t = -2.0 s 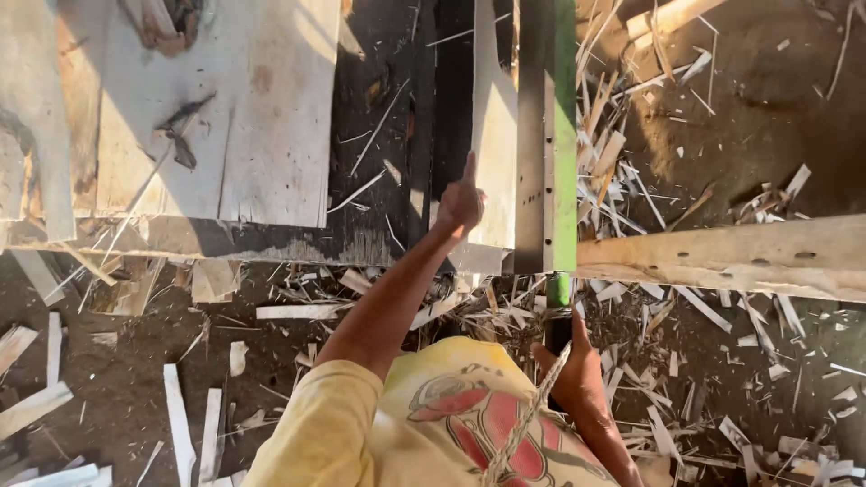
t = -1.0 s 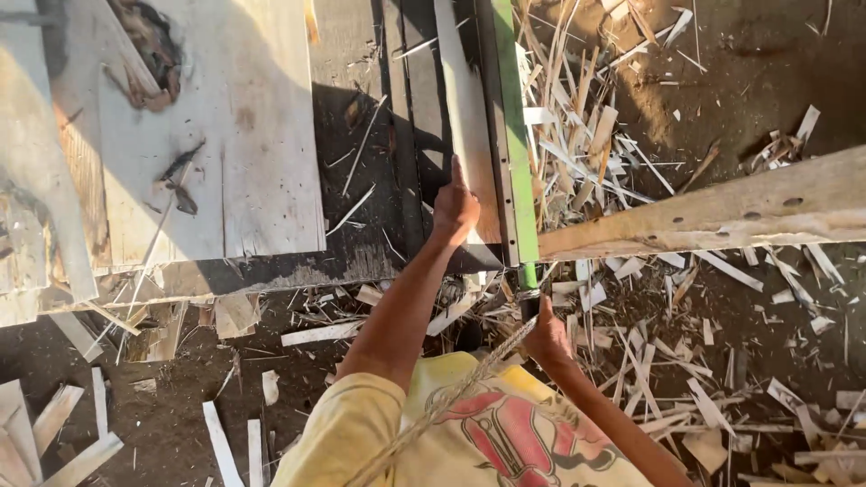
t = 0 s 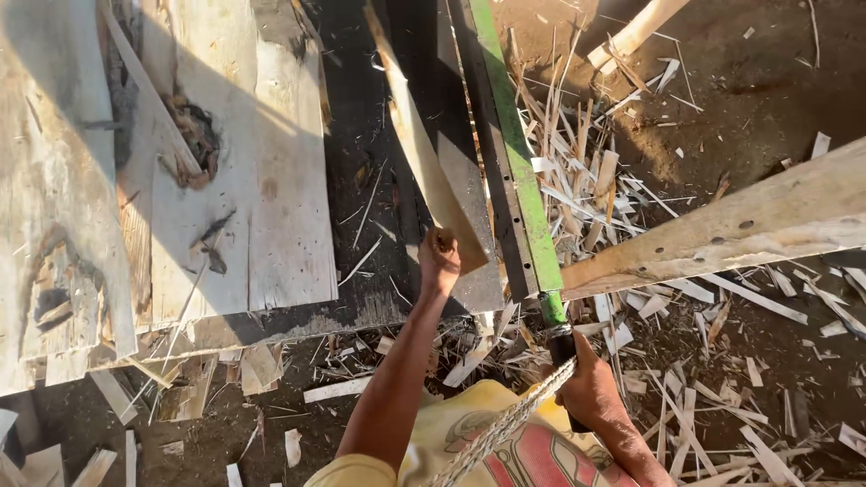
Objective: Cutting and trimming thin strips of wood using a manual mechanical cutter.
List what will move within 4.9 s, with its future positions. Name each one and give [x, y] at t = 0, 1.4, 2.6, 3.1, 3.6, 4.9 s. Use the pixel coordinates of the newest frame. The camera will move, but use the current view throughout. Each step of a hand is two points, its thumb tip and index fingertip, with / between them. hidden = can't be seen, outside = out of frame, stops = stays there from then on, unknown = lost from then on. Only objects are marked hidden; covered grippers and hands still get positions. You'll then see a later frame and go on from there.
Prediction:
green cutter blade lever: [514, 156] [506, 172] [519, 170] [522, 183] [513, 184] [512, 174]
pale thin veneer strip: [424, 162] [423, 213] [464, 202] [477, 191] [464, 190] [423, 234]
left hand: [448, 230]/[458, 224] [354, 205]/[356, 209] [461, 238]/[457, 240] [468, 234]/[460, 227] [458, 232]/[454, 232] [434, 288]/[430, 278]
right hand: [548, 367]/[555, 346] [546, 370]/[560, 336] [545, 365]/[558, 347] [547, 364]/[559, 340] [553, 366]/[563, 341] [546, 386]/[551, 362]

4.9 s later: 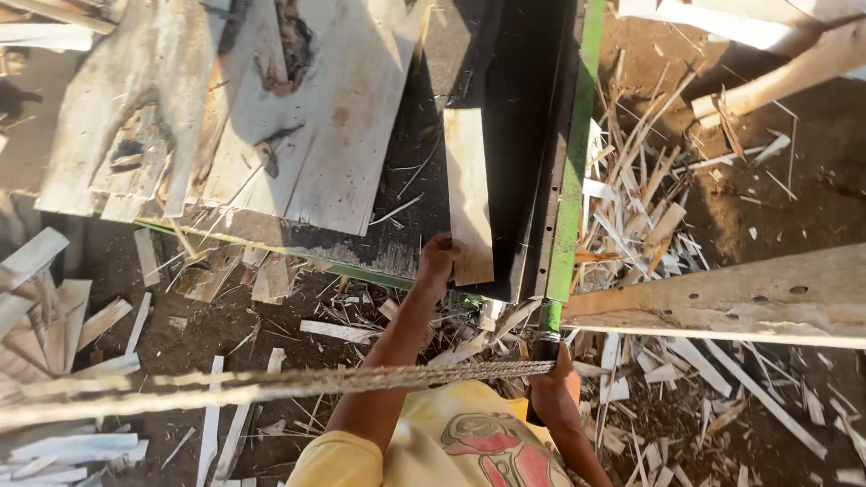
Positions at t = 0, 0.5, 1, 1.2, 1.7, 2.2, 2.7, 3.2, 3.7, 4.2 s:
green cutter blade lever: [571, 156] [665, 11] stops
pale thin veneer strip: [468, 196] [452, 248] [290, 326] [238, 346] [209, 335] [86, 307] hidden hidden hidden hidden
left hand: [460, 248]/[460, 239] [454, 306]/[457, 299] [174, 312]/[208, 307] [116, 330]/[148, 325] [82, 323]/[98, 329] [38, 323]/[100, 308] outside [49, 225]/[66, 217] [156, 245]/[188, 255] [136, 230]/[151, 217]
right hand: [531, 366]/[544, 348] [539, 361]/[530, 339] [375, 360]/[379, 355] [334, 379]/[331, 367] [317, 364]/[311, 353] unknown

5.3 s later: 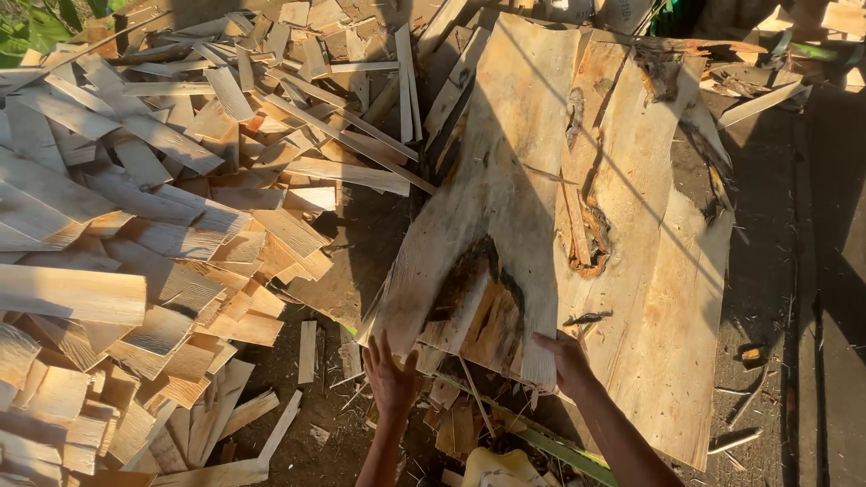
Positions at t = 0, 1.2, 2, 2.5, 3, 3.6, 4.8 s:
forked veneer sheet with dark notch: [501, 189] [358, 160] [339, 158] stops
wide pale veneer sheet: [683, 325] [683, 325] [683, 325] [683, 325] [653, 333] [759, 279] hidden
left hand: [416, 353]/[381, 331] [284, 205]/[293, 212] [522, 364]/[507, 343] [544, 350]/[540, 352] [509, 374]/[513, 375] [610, 391]/[589, 372] [487, 353]/[490, 347]
right hand: [535, 335]/[532, 333] [566, 370]/[602, 354] [587, 364]/[598, 358] [631, 409]/[677, 397] [634, 424]/[638, 426] [765, 444]/[777, 448] [572, 411]/[601, 384]

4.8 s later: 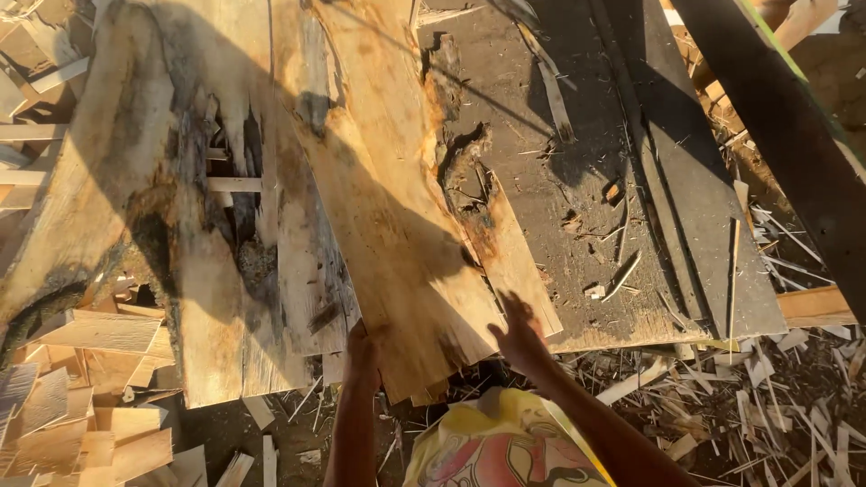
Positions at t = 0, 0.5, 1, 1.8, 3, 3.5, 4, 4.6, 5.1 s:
long knotty veneer sheet: [386, 203] [300, 253] [284, 214] [281, 207] stops
dark bark fragment: [441, 74] [441, 74] [441, 74] [458, 9] hidden hidden hidden hidden hidden
narrow wood sliver: [551, 84] [551, 84] [551, 84] [551, 84] [524, 93] [504, 14] [531, 195] [541, 257] [547, 272]
tapered veneer piece with dark edge: outside outside outside outside outside outside [477, 21] [491, 97] [541, 63]
narrow tan veneer offcut: hidden hidden hidden hidden hidden hidden [430, 21] [430, 107] [503, 155]
left hand: [384, 324]/[386, 314] [241, 367]/[232, 359] [365, 236]/[333, 228] [364, 240]/[330, 241] unknown
right hand: [485, 329]/[499, 289] [480, 350]/[487, 316] [471, 246]/[483, 229] [441, 90]/[437, 95] [519, 80]/[523, 79] [524, 27]/[531, 9] [531, 175]/[533, 173] [526, 211]/[540, 193] [571, 222]/[569, 215]

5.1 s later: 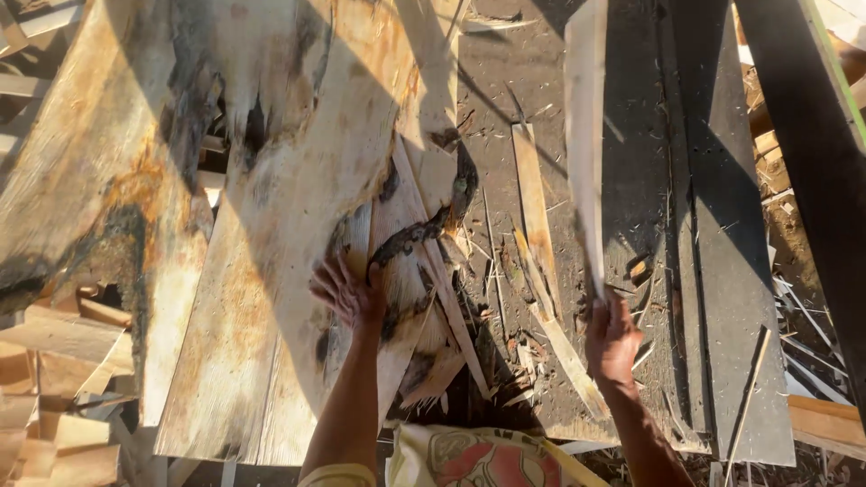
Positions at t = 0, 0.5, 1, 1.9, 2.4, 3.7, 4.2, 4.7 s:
narrow wood sliver: [558, 331] [558, 331] [558, 331] [555, 275] [542, 254] [521, 271] stops
tapered veneer piece with dark edge: [586, 149] [436, 273] [423, 264] [391, 415] outside [247, 434] [233, 444] [267, 414]
short veneer piece with dark end: [406, 338] [406, 338] [406, 338] [406, 338] [406, 338] [415, 372] [441, 383] [527, 385]
left hand: [372, 266]/[335, 254] [460, 295]/[440, 282] [446, 299]/[445, 287] [411, 405]/[408, 395] outside outside/[309, 470] outside/[301, 472] [315, 478]/[315, 464]
right hand: [595, 303]/[595, 291] [499, 396]/[500, 373] [489, 417]/[497, 381] [562, 307]/[573, 277] [533, 285]/[553, 249] [428, 261]/[423, 232] [524, 272]/[538, 271] [521, 278]/[570, 237]

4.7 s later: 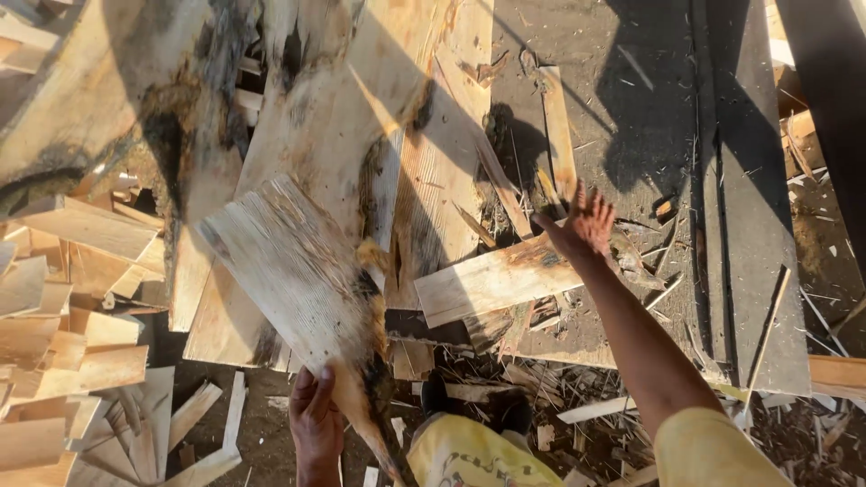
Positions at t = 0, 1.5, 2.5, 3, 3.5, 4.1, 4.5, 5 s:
narrow wood sliver: [551, 189] [691, 261] hidden hidden hidden hidden hidden hidden
tapered veneer piece with dark edge: [304, 284] [457, 263] [439, 270] [494, 286] [541, 308] [556, 264] [606, 244] [653, 270]
narrow tan veneer offcut: [558, 129] outside hidden hidden hidden hidden hidden hidden
curved bark-edged wood scrap: hidden hidden [624, 261] [669, 359] outside hidden hidden hidden
left hand: [327, 375]/[326, 364] [442, 316]/[443, 324] [425, 329]/[428, 325] [462, 352]/[468, 346] [520, 385]/[520, 370] [519, 317]/[514, 309] [578, 306]/[562, 315] [642, 335]/[624, 324]
right hand: [536, 214]/[587, 178] [831, 195]/[839, 198] [561, 268]/[557, 248] [670, 324]/[665, 317] outside outside/[716, 465] outside outside

